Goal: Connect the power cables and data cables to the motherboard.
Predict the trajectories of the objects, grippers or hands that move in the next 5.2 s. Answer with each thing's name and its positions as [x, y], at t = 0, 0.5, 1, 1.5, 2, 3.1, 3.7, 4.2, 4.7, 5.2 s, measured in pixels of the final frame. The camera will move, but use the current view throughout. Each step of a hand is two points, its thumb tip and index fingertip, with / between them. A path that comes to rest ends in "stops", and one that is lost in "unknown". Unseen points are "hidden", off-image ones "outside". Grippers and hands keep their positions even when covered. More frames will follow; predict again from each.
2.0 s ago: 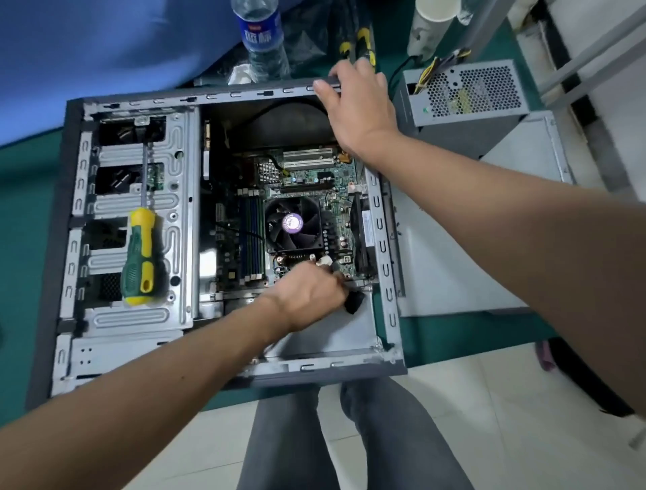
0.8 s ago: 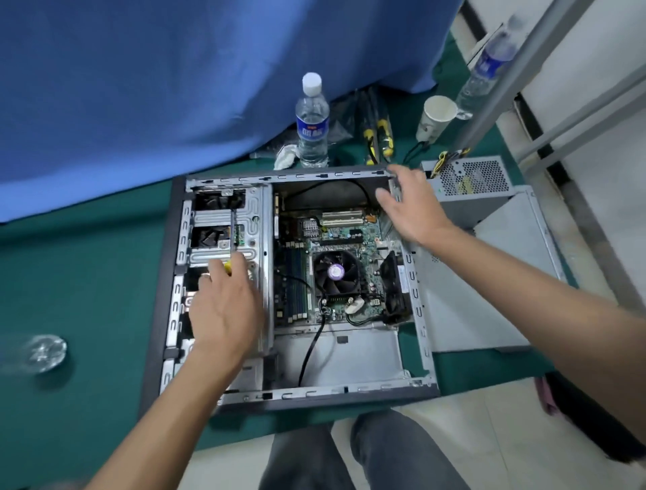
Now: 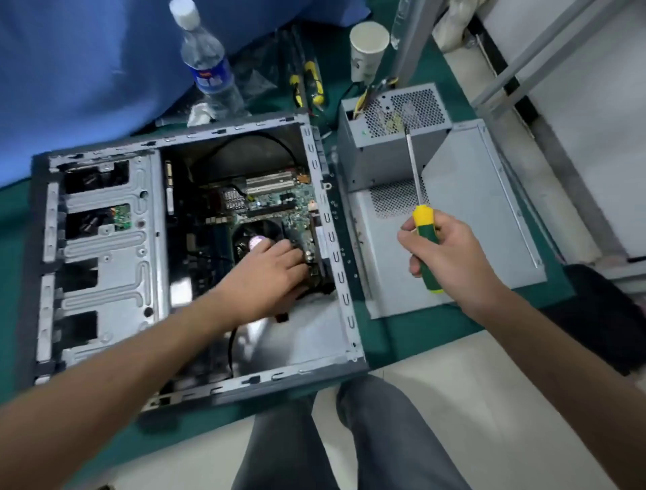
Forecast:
yellow and green screwdriver: [424, 216] [412, 243] [394, 237] [389, 243] [390, 243] [372, 229] [365, 233] [370, 234] [389, 246] [363, 252]
black case fan with white label: [319, 255] [310, 249] [305, 246] stops
left hand: [301, 282]/[291, 276] [323, 287]/[300, 280] [319, 272]/[304, 276] [319, 261]/[298, 276] [321, 264]/[303, 276] [309, 266]/[300, 276] [307, 265]/[297, 275] [308, 266]/[296, 277] [306, 266]/[294, 275] [314, 259]/[297, 271]
right hand: [404, 235]/[405, 236] [399, 257]/[398, 257] [384, 251]/[382, 252] [382, 256]/[380, 258] [382, 255]/[382, 260] [367, 239]/[372, 245] [363, 242]/[373, 247] [371, 244]/[378, 247] [372, 260]/[374, 257] [344, 262]/[346, 260]

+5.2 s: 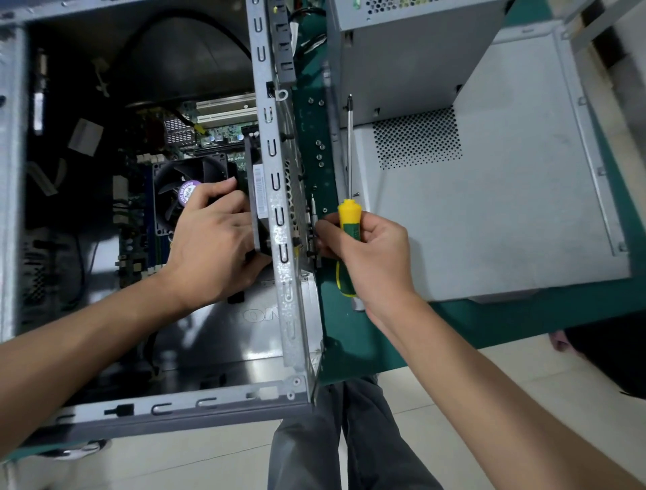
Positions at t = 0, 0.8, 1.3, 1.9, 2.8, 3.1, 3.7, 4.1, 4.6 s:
yellow and green screwdriver: [349, 212] [340, 219] [338, 222] [337, 221] [340, 228] [344, 225] [394, 196] [410, 226] [407, 233]
right hand: [318, 225]/[321, 223] [312, 221]/[310, 235] [312, 228]/[306, 232] [311, 226]/[308, 238] [311, 244]/[303, 233] [314, 242]/[307, 232] [395, 225]/[387, 188] [422, 219]/[408, 216] [419, 223]/[403, 221]

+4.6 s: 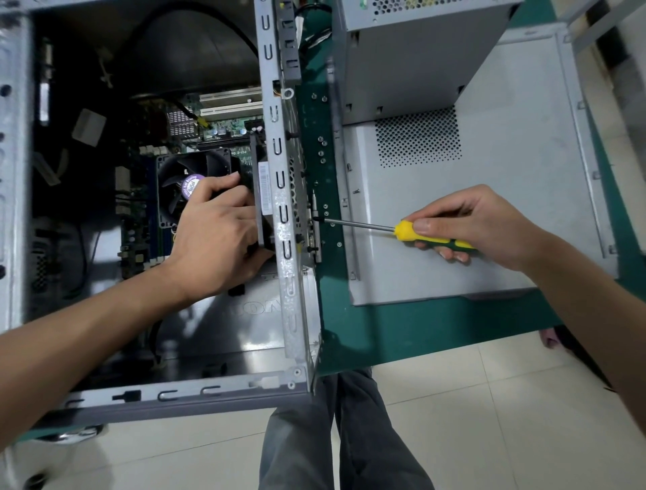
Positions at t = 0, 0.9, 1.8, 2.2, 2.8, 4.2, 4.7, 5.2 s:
yellow and green screwdriver: [406, 231] [406, 234] [408, 216] [408, 220] [407, 213] [407, 201] [407, 206] [409, 213]
right hand: [417, 222]/[402, 219] [417, 226]/[403, 222] [428, 228]/[408, 202] [439, 221]/[413, 206] [439, 203]/[432, 196] [450, 163]/[452, 184] [456, 169]/[452, 183] [452, 176]/[456, 199]

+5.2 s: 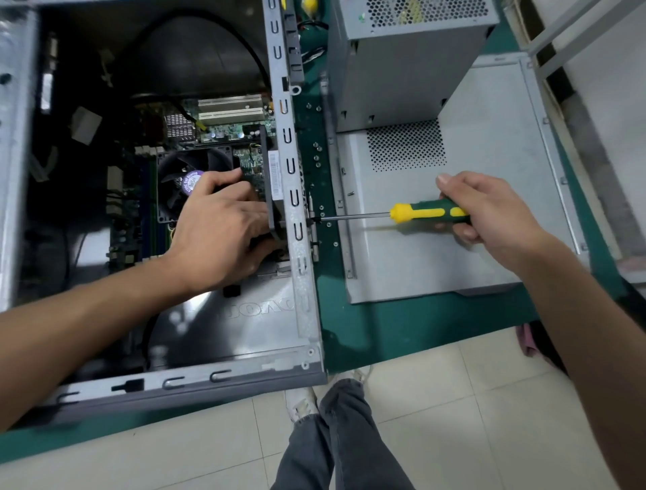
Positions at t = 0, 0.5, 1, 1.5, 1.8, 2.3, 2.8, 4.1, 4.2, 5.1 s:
right hand: [441, 177]/[446, 198] [440, 181]/[444, 186] [443, 173]/[439, 197] [445, 191]/[446, 191] [445, 192]/[446, 191] [440, 182]/[437, 204] [443, 196]/[447, 195] [445, 180]/[436, 200] [449, 187]/[449, 186] [443, 176]/[439, 203]

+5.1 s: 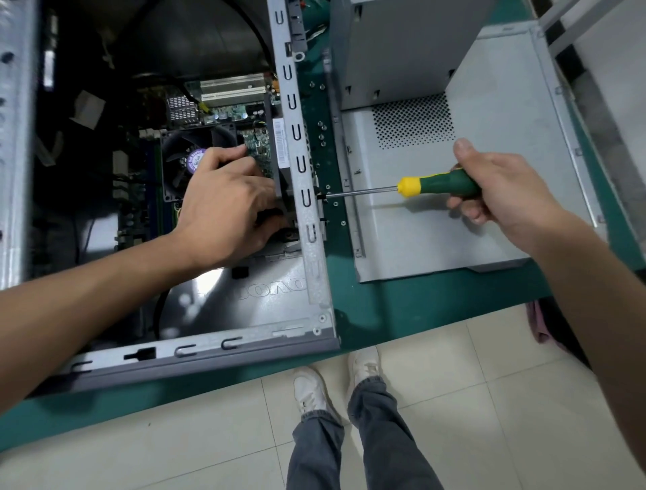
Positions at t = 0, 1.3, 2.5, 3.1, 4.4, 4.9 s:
yellow and green screwdriver: [409, 187] [410, 189] [385, 125] [414, 162] [376, 184] [369, 193]
small black screw: [357, 173] [357, 173] [358, 172] hidden [319, 219] [318, 220]
left hand: [286, 200]/[271, 208] [286, 210]/[269, 211] [296, 214]/[273, 218] [302, 210]/[275, 214] [303, 203]/[275, 213] [304, 205]/[262, 213]
right hand: [453, 147]/[448, 177] [453, 162]/[444, 185] [359, 174]/[375, 156] [366, 202]/[388, 190] [317, 223]/[340, 210] [319, 223]/[336, 217]

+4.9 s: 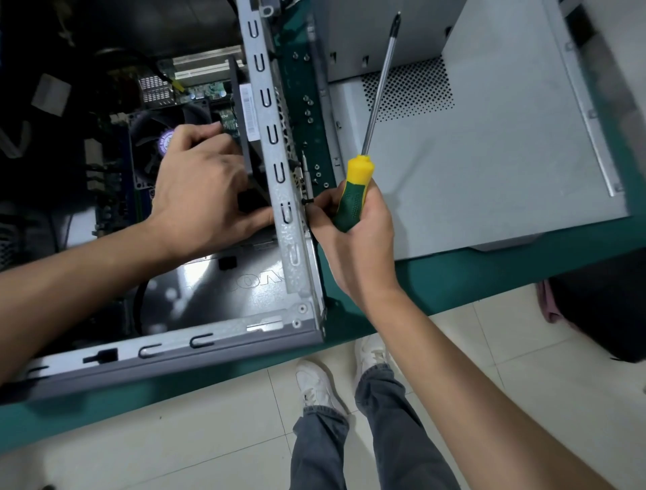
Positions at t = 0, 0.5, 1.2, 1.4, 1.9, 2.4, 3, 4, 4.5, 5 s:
yellow and green screwdriver: [359, 170] [359, 170] [359, 174] [363, 178] [391, 161] [408, 190] [412, 196] [412, 200] [410, 200] [416, 197]
left hand: [286, 185]/[245, 198] [289, 191]/[261, 194] [290, 182]/[263, 198] [289, 184]/[258, 190] [288, 186]/[254, 195] stops
right hand: [308, 206]/[324, 198] [308, 205]/[326, 202] [311, 209]/[327, 203] [315, 211]/[325, 204] [365, 195]/[370, 191] [422, 188]/[401, 178] [426, 192]/[404, 188] [423, 198]/[405, 191] [427, 213]/[406, 190] [430, 203]/[409, 189]

